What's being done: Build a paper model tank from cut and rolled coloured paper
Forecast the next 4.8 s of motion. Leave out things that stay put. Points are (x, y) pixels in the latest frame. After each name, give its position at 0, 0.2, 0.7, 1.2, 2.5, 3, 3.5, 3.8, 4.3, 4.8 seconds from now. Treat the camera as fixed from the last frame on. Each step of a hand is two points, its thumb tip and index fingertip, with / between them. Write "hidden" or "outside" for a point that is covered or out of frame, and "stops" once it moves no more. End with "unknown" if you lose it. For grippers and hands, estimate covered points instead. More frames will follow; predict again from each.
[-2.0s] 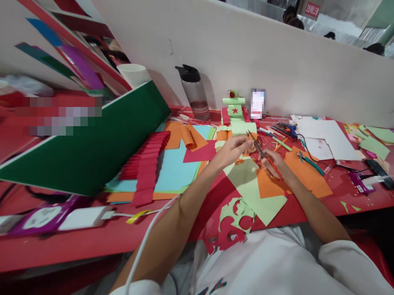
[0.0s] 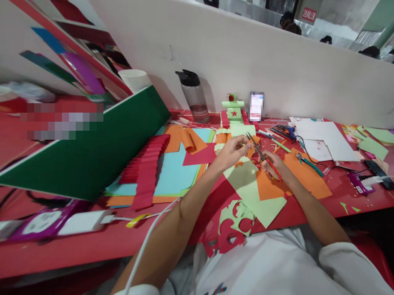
orange-handled scissors: (261, 155) (261, 155) (261, 156) (273, 146) (280, 147) (277, 156) (281, 146) (273, 147) (279, 145) (278, 145)
small orange paper cutout: (252, 145) (251, 145) (252, 145) (240, 147) hidden hidden hidden hidden hidden hidden
orange paper strip: hidden hidden hidden (248, 168) (270, 167) (274, 171) (272, 166) (270, 162) (267, 160) (264, 159)
left hand: (254, 144)/(247, 149) (253, 145)/(248, 149) (253, 146)/(247, 149) (246, 146)/(244, 149) (263, 155)/(256, 157) (264, 156)/(256, 159) (265, 161)/(258, 163) (268, 164)/(260, 165) (267, 158)/(260, 161) (261, 157)/(259, 157)
right hand: (260, 161)/(260, 162) (260, 161)/(260, 162) (259, 161)/(261, 163) (267, 151)/(269, 152) (273, 161)/(276, 152) (274, 171)/(276, 161) (272, 157)/(277, 150) (264, 161)/(269, 152) (267, 153)/(274, 146) (265, 153)/(272, 146)

